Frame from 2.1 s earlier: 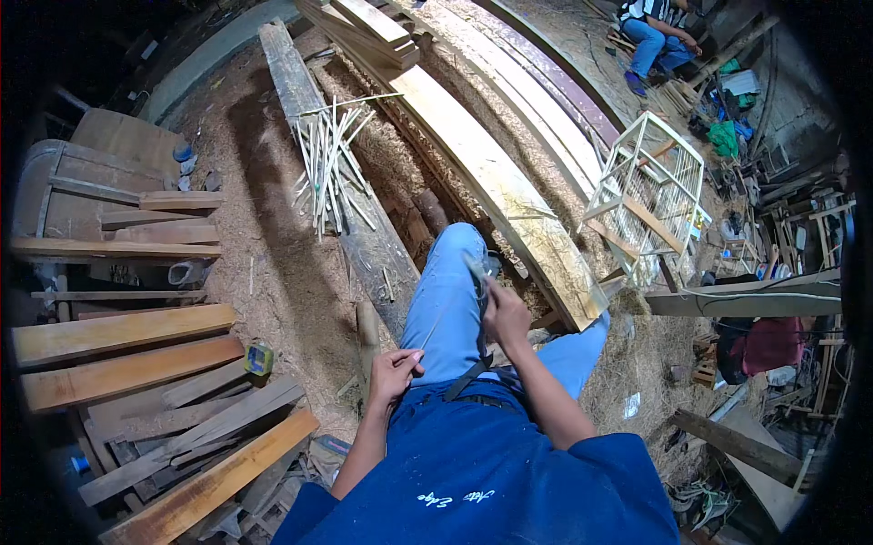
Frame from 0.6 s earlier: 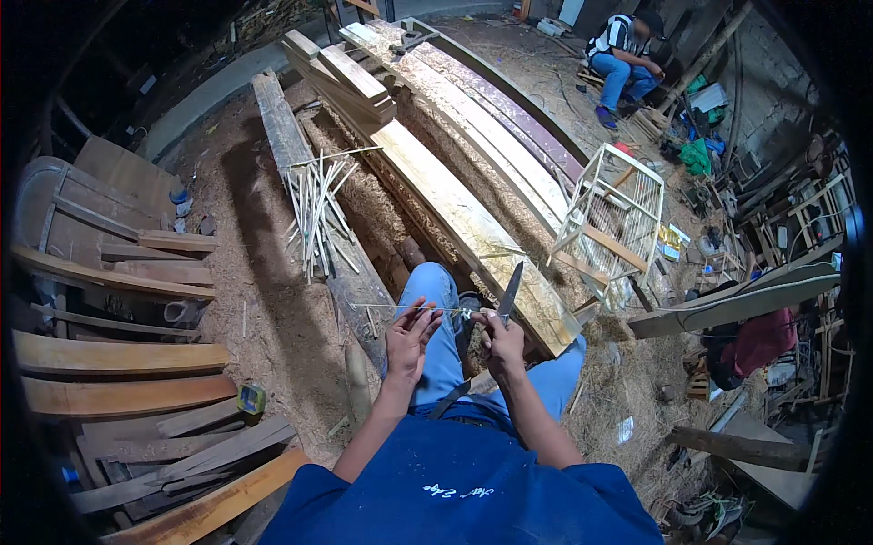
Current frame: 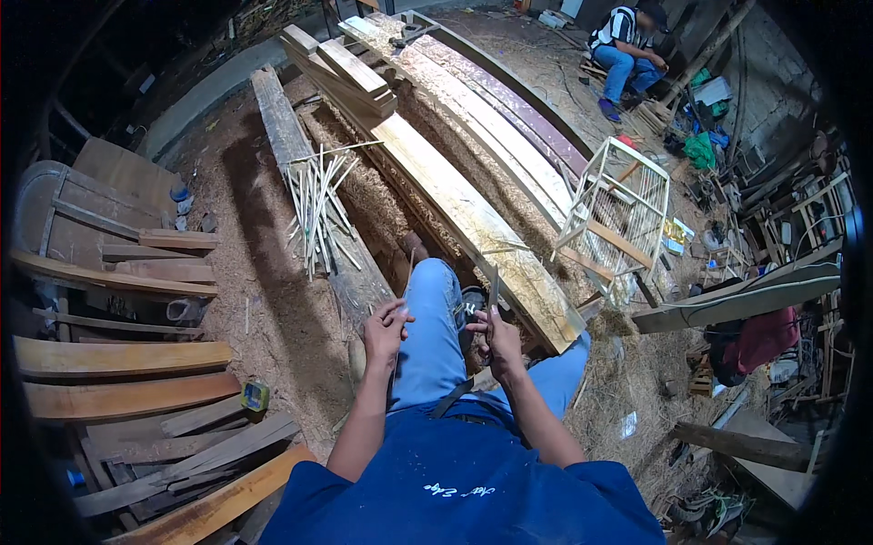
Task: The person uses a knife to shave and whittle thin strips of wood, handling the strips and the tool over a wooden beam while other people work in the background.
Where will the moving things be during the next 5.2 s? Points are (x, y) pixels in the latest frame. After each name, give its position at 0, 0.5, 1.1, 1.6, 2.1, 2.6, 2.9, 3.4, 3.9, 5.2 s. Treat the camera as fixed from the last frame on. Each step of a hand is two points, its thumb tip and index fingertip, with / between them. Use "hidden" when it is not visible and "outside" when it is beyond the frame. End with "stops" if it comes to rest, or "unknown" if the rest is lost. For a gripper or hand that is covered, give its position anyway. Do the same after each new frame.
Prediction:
knife with steel blade: (492, 297) (423, 334) (417, 335) (430, 322) (416, 333) (417, 333) (431, 316) (417, 336) (422, 321) (418, 330)
thin whittled wood strip: (406, 289) (415, 326) (421, 328) (411, 358) (421, 320) (412, 347) (414, 355) (424, 326) (414, 350) (428, 321)
left hand: (404, 309)/(405, 303) (415, 348)/(415, 348) (411, 354)/(412, 356) (396, 390)/(398, 390) (415, 347)/(414, 348) (408, 376)/(406, 375) (404, 384)/(404, 383) (415, 350)/(416, 352) (404, 377)/(407, 379) (418, 346)/(421, 349)
right hand: (493, 308)/(475, 316) (448, 359)/(433, 338) (444, 359)/(427, 335) (452, 349)/(436, 324) (441, 355)/(428, 337) (444, 357)/(428, 334) (450, 339)/(440, 318) (444, 361)/(429, 338) (446, 340)/(436, 322) (442, 352)/(430, 332)

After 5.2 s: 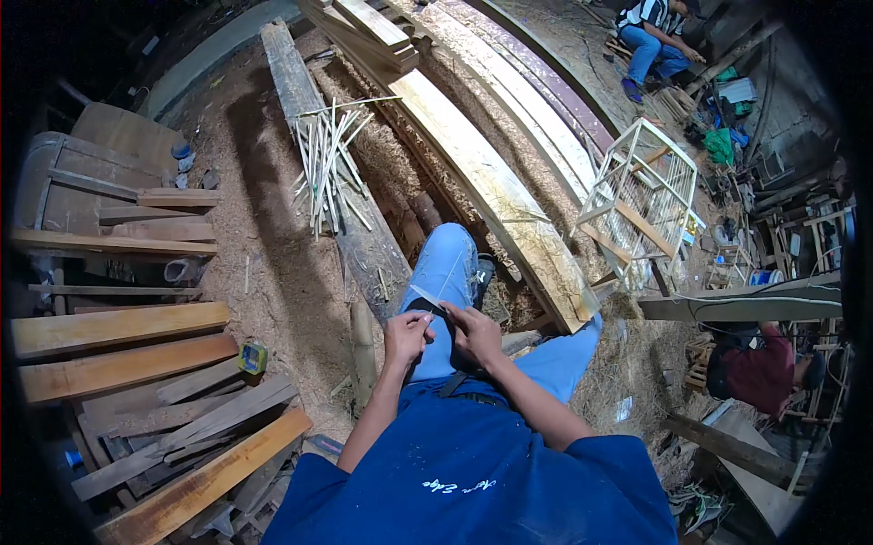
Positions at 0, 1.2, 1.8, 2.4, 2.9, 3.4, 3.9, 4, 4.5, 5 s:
knife with steel blade: (431, 300) (426, 304) (429, 298) (511, 257) (625, 269) (643, 288) (641, 299) (640, 300) (617, 294) (567, 220)
thin whittled wood strip: (442, 290) (435, 300) (427, 319) (453, 315) (507, 278) (551, 267) (566, 269) (567, 268) (535, 267) (515, 256)
left hand: (429, 316)/(432, 319) (426, 326)/(428, 328) (415, 349)/(418, 349) (421, 333)/(421, 331) (467, 285)/(462, 283) (487, 239)/(490, 236) (533, 244)/(531, 231) (532, 240)/(531, 225) (486, 219)/(486, 208) (514, 261)/(515, 254)
right hand: (455, 324)/(444, 302) (451, 325)/(440, 306) (453, 322)/(442, 301) (501, 272)/(491, 280) (597, 273)/(583, 281) (618, 291)/(602, 290) (613, 304)/(602, 302) (610, 305)/(602, 303) (594, 299)/(582, 303) (540, 238)/(536, 237)

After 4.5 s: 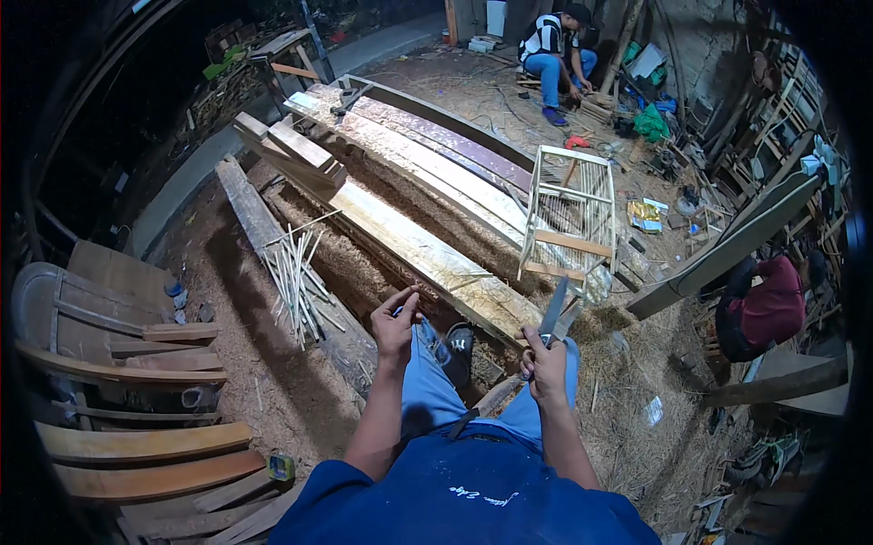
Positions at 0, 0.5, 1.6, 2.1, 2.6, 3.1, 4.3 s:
knife with steel blade: (552, 313) (484, 270) (414, 372) (408, 383) (416, 366) (404, 383) (409, 380)
thin whittled wood strip: (468, 319) (449, 316) (410, 360) (410, 368) (407, 390) (411, 367) (411, 370)
left hand: (415, 295)/(414, 286) (447, 321)/(448, 314) (411, 382)/(415, 383) (410, 391)/(414, 393) (406, 414)/(410, 413) (409, 392)/(411, 394) (407, 395)/(411, 397)
right hand: (530, 327)/(524, 334) (464, 294)/(464, 294) (429, 380)/(421, 368) (432, 396)/(418, 383) (433, 380)/(425, 367) (429, 395)/(417, 383) (430, 391)/(419, 380)

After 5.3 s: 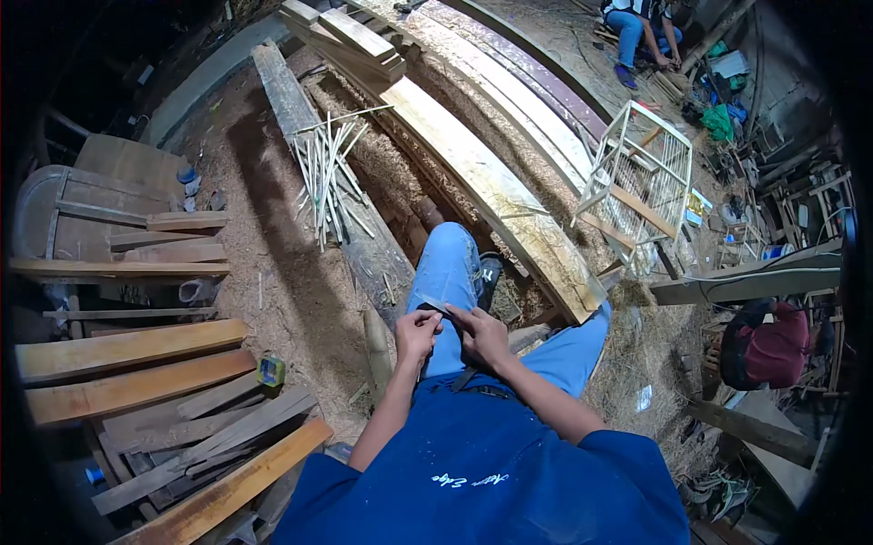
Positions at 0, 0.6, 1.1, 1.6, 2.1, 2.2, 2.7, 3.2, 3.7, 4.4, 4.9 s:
knife with steel blade: (436, 304) (442, 296) (497, 266) (573, 285) (574, 305) (592, 312) (616, 328) (620, 328) (630, 332) (638, 329) (620, 321)
thin whittled wood strip: (443, 287) (436, 314) (463, 302) (509, 299) (525, 309) (534, 305) (545, 302) (558, 294) (564, 296) (565, 292) (557, 291)
left hand: (440, 315)/(439, 314) (430, 340)/(429, 339) (436, 322)/(435, 320) (475, 295)/(463, 293) (511, 303)/(494, 296) (516, 299)/(501, 292) (496, 261)/(495, 255) (500, 240)/(495, 227) (501, 245)/(497, 234) (516, 252)/(509, 236) (537, 266)/(526, 237)
right hand: (461, 325)/(449, 307) (467, 323)/(453, 300) (489, 283)/(484, 296) (552, 295)/(545, 304) (551, 315)/(545, 318) (566, 319)/(561, 317) (593, 337)/(595, 329) (598, 334)/(594, 332) (610, 333)/(604, 329) (616, 330)/(610, 330) (599, 328)/(592, 328)

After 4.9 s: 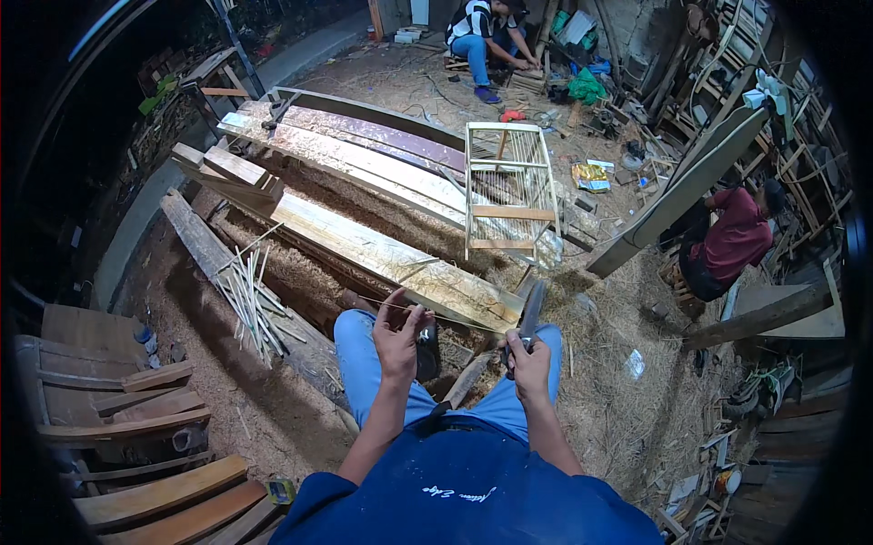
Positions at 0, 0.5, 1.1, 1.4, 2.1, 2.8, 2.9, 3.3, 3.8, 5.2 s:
knife with steel blade: (529, 317) (514, 318) (587, 260) (579, 210) (555, 204) (557, 205) (553, 206) (524, 225) (410, 256) (320, 255)
left hand: (421, 310)/(405, 291) (434, 313)/(402, 283) (383, 315)/(367, 301) (377, 338)/(369, 329) (377, 334)/(372, 331) (378, 334)/(373, 332) (374, 336)/(370, 334) (376, 331)/(373, 329) (312, 375)/(307, 369) (270, 347)/(262, 346)
right hand: (512, 333)/(507, 336) (496, 340)/(491, 346) (562, 264)/(555, 279) (564, 211)/(560, 227) (543, 208)/(547, 223) (544, 211)/(548, 226) (541, 212)/(541, 228) (512, 230)/(512, 242) (416, 274)/(414, 278) (325, 265)/(328, 264)

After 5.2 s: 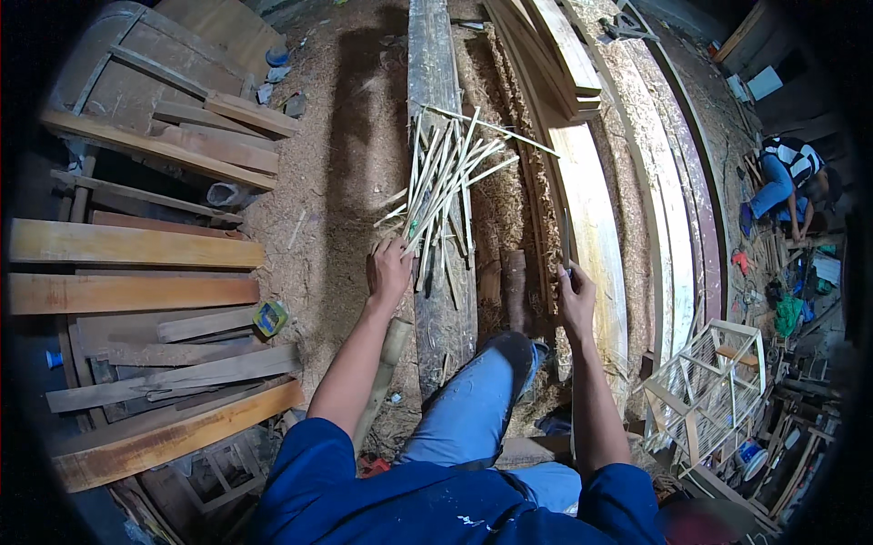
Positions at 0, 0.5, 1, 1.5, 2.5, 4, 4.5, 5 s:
knife with steel blade: (566, 248) (564, 252) (566, 262) (571, 268) (542, 267) (672, 378) (652, 436) (613, 447)
pale flat wood strip: hidden (429, 194) (417, 189) (417, 177) (404, 165) (597, 329) (610, 408) (598, 438)
left hand: (413, 255)/(405, 246) (408, 242)/(403, 240) (389, 236)/(390, 236) (403, 214)/(401, 212) (404, 186)/(398, 184) (520, 310)/(531, 306) (584, 393)/(589, 388) (608, 438)/(625, 443)
right hand: (562, 267)/(561, 263) (557, 274)/(557, 269) (560, 283)/(557, 281) (565, 290)/(562, 287) (537, 289)/(535, 282) (656, 384)/(638, 385) (641, 433)/(633, 430) (606, 444)/(602, 445)

